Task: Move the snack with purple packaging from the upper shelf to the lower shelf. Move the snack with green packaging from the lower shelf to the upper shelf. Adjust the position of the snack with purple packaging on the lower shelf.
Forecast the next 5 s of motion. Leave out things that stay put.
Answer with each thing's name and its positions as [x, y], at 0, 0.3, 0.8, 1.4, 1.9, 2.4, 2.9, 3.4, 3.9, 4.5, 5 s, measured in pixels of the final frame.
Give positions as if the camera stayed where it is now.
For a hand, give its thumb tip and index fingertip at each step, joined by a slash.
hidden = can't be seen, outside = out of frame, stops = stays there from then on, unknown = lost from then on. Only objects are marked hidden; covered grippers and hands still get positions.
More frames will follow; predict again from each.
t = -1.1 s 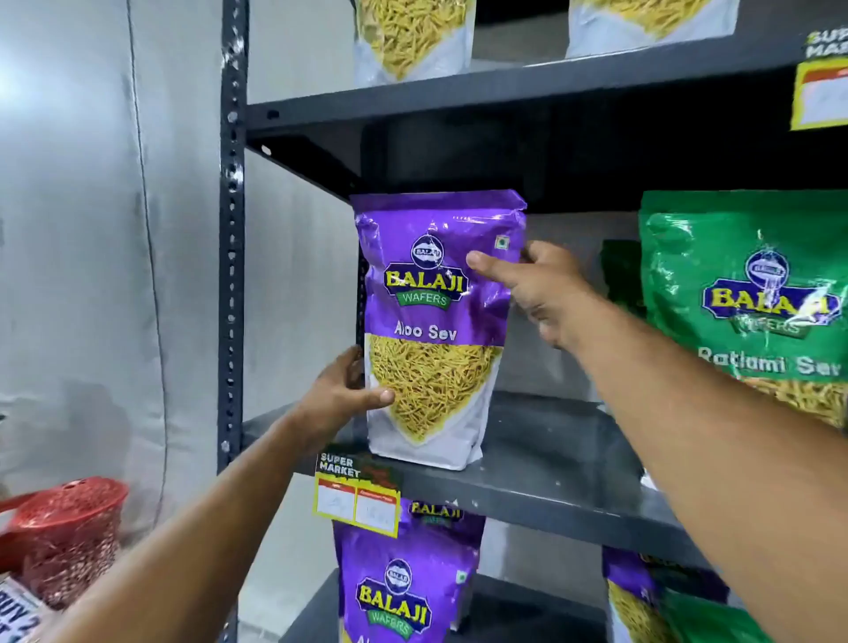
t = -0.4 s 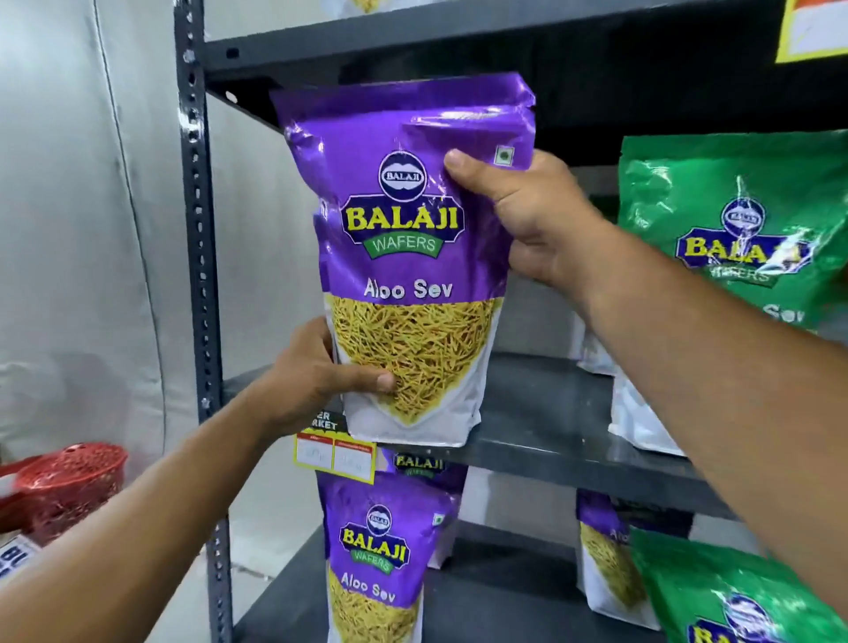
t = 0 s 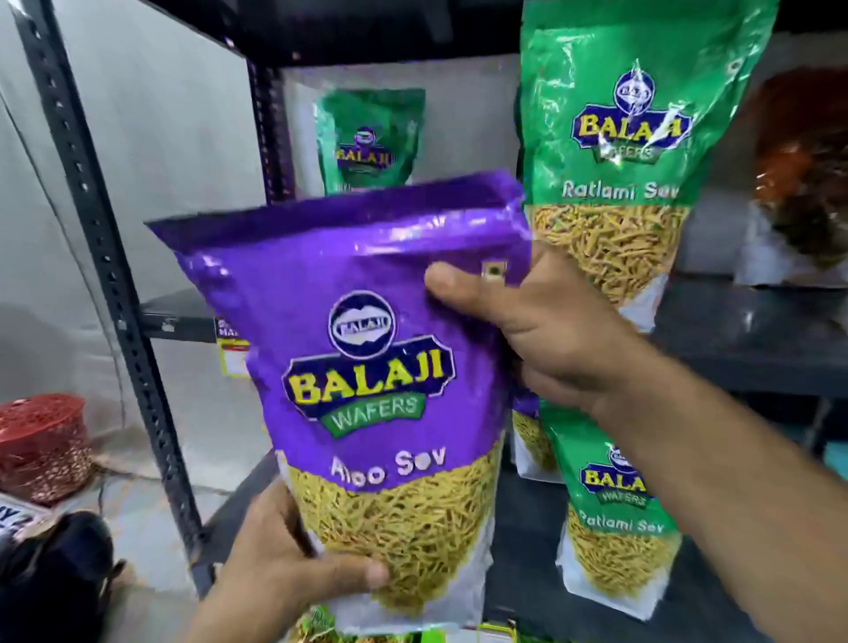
purple Balaji Aloo Sev snack pouch: [375, 422] [445, 517] [454, 494] [456, 491] [456, 491] [456, 491] [456, 491] [456, 491] [456, 491] [446, 493] [520, 491]
green Balaji Ratlami Sev snack pouch: [613, 506] [613, 506] [613, 506] [613, 506] [724, 548] [820, 625] [418, 264] [369, 156] [385, 181] stops
left hand: outside/[395, 495] [458, 632]/[435, 544] [459, 577]/[409, 518] [604, 628]/[540, 521] [601, 615]/[583, 557] outside/[585, 594] [370, 478]/[377, 388] [359, 313]/[345, 278] [337, 303]/[312, 249] [429, 588]/[419, 542] [483, 574]/[484, 532]
right hand: [431, 311]/[421, 293] [464, 443]/[460, 436] [495, 454]/[513, 424] [687, 484]/[713, 460] [671, 467]/[670, 475] [748, 510]/[721, 483] [504, 181]/[483, 174] [408, 83]/[405, 95] [401, 141]/[457, 96] [473, 451]/[489, 435] [557, 443]/[562, 437]

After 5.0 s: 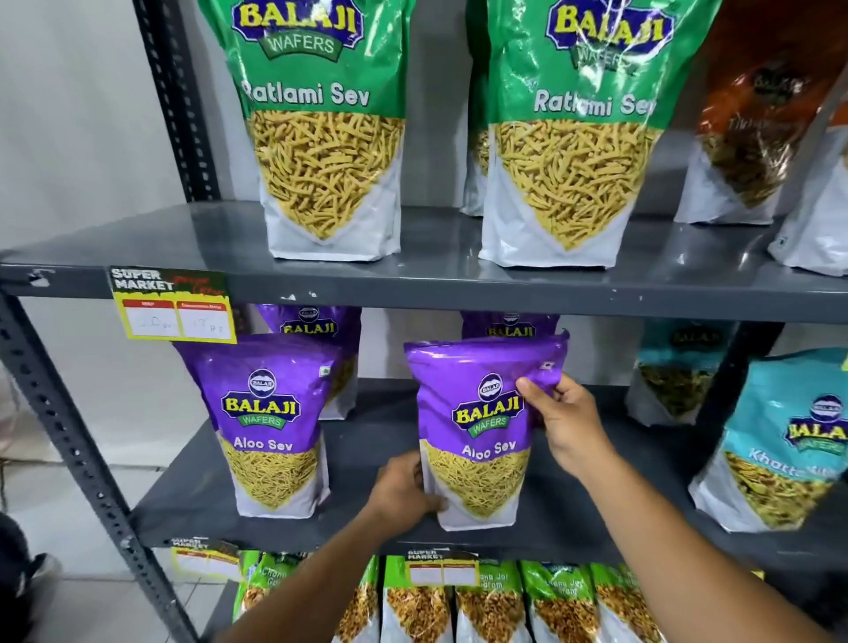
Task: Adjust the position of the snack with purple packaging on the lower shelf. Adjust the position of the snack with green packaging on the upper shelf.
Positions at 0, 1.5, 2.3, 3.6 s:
purple Balaji Aloo Sev snack pouch: [482, 432] [543, 415] stops
green Balaji Ratlami Sev snack pouch: [318, 86] [318, 86] [320, 97] [200, 81]
left hand: [446, 514]/[444, 475] [471, 487]/[455, 445] [208, 96]/[301, 155] [38, 79]/[166, 122]
right hand: [518, 383]/[520, 377] [570, 508]/[574, 461] [381, 229]/[387, 201] [265, 220]/[270, 166]

